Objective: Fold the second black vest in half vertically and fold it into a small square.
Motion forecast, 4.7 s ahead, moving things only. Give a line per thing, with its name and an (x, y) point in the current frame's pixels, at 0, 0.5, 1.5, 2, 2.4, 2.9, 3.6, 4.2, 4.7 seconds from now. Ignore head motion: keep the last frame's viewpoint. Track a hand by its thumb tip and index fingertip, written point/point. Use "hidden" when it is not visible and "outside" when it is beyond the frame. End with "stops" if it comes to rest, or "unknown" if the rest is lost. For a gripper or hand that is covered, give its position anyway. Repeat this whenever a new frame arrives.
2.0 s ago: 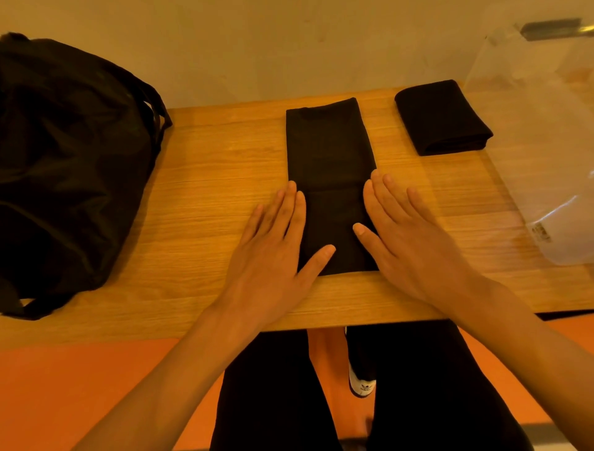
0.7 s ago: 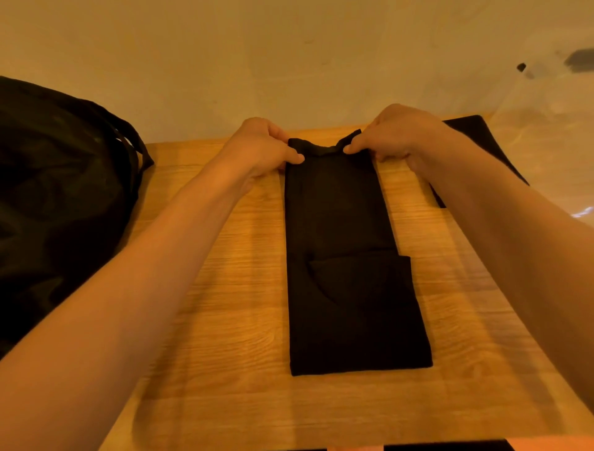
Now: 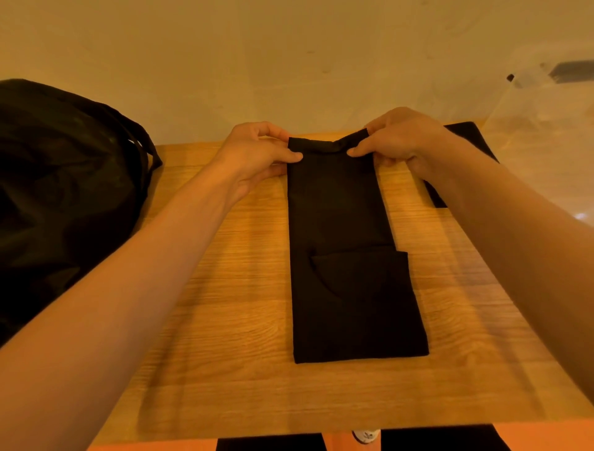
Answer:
black vest: (346, 249) (353, 275) (353, 281) (355, 279) (355, 279) (355, 279) (352, 289) (352, 299) (352, 303)
left hand: (300, 159)/(294, 139) (304, 229)/(303, 208) (287, 207)/(315, 199) (347, 231)/(334, 188) (365, 239)/(354, 188) (326, 216)/(305, 171) (309, 329)/(301, 351) (309, 339)/(302, 356) (301, 348)/(299, 366)
right hand: (347, 151)/(356, 141) (375, 230)/(369, 216) (398, 192)/(375, 185) (416, 240)/(386, 202) (386, 215)/(360, 185) (427, 235)/(415, 204) (403, 321)/(415, 342) (407, 337)/(424, 357) (407, 342)/(422, 369)

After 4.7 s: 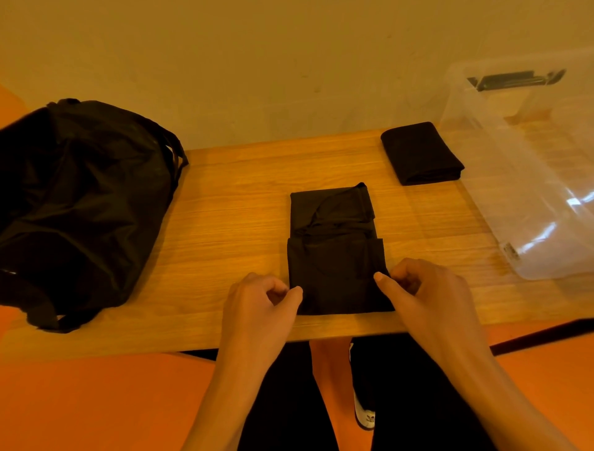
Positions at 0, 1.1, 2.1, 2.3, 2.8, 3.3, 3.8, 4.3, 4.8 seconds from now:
left hand: (297, 283)/(295, 295) (306, 252)/(300, 252) (314, 235)/(323, 218) (313, 239)/(321, 222) (317, 242)/(313, 252) (301, 264)/(295, 271) (308, 273)/(290, 261) (297, 283)/(290, 263) (311, 250)/(292, 226)
right hand: (375, 273)/(386, 291) (353, 244)/(370, 244) (363, 254)/(361, 241) (371, 249)/(364, 236) (378, 228)/(376, 240) (373, 263)/(381, 242) (369, 275)/(384, 258) (376, 283)/(388, 247) (376, 257)/(380, 252)

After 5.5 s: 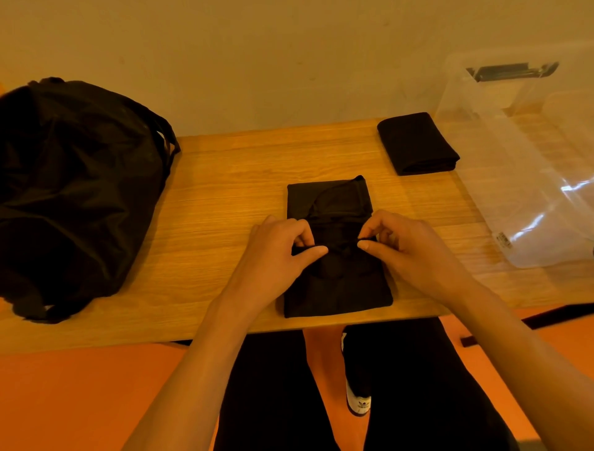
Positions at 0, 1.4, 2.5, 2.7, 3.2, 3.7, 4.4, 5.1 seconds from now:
left hand: (328, 247)/(317, 248) (314, 233)/(302, 243) (327, 277)/(310, 229) (301, 227)/(297, 212) (307, 220)/(306, 215) (307, 236)/(307, 234) (356, 214)/(353, 171) (366, 219)/(363, 185)
right hand: (361, 244)/(358, 238) (370, 235)/(374, 240) (373, 263)/(376, 219) (373, 229)/(377, 193) (364, 218)/(363, 210) (363, 235)/(358, 228) (363, 188)/(357, 175) (382, 182)/(373, 174)

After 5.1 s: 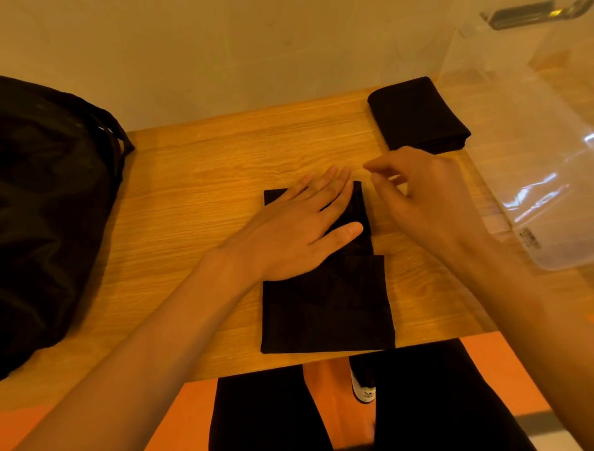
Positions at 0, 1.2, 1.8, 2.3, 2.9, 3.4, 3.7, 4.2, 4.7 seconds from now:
black vest: (323, 268) (323, 268) (323, 268) (322, 273) (321, 280) (319, 311) (326, 281) (321, 246) (318, 246)
left hand: (359, 226)/(354, 178) (359, 248)/(370, 188) (317, 192)/(313, 145) (311, 267)/(296, 203) (287, 369)/(293, 319) (290, 361)/(291, 337) (274, 256)/(273, 242) (269, 211)/(270, 209) (259, 205)/(256, 204)
right hand: (377, 175)/(364, 164) (346, 220)/(364, 172) (407, 199)/(399, 159) (341, 226)/(348, 180) (378, 359)/(364, 323) (410, 344)/(382, 314) (385, 229)/(370, 222) (353, 195)/(350, 192) (352, 193)/(350, 181)

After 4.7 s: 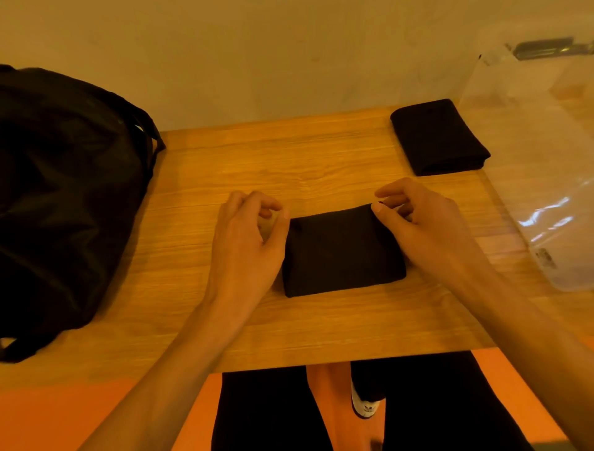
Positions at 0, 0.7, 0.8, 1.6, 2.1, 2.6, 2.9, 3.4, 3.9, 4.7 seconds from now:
black vest: (341, 251) (339, 253) (339, 253) (339, 253) (339, 253) (344, 255) (346, 258) (375, 227) (419, 128) (439, 132)
left hand: (286, 208)/(283, 207) (326, 259)/(289, 198) (317, 241)/(279, 179) (325, 265)/(303, 201) (280, 213)/(272, 198) (317, 241)/(298, 231) (319, 244)/(307, 224) (346, 203)/(345, 194) (419, 84)/(410, 86) (427, 64)/(432, 82)
right hand: (375, 204)/(373, 192) (379, 241)/(377, 191) (382, 222)/(382, 175) (359, 237)/(358, 191) (376, 215)/(377, 171) (362, 228)/(374, 221) (364, 228)/(375, 203) (409, 207)/(405, 202) (456, 123)/(458, 135) (489, 134)/(482, 150)

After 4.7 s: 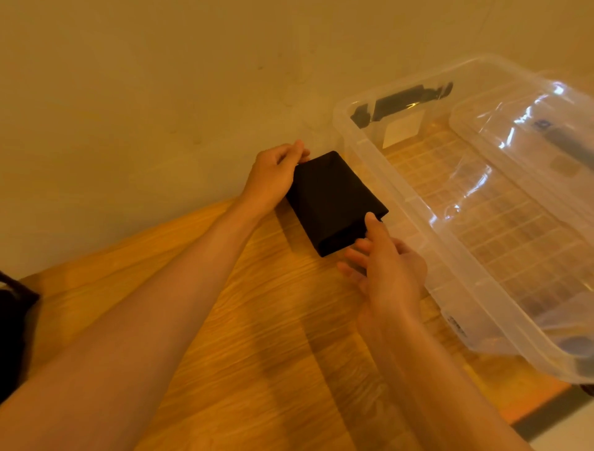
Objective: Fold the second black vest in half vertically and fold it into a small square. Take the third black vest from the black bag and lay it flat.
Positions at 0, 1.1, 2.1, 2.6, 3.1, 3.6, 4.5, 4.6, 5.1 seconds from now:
black vest: (334, 198) (325, 184) stops
left hand: (300, 141)/(312, 152) (288, 176)/(296, 157) outside outside outside unknown
right hand: (370, 216)/(370, 227) (316, 239)/(345, 187) outside outside outside unknown

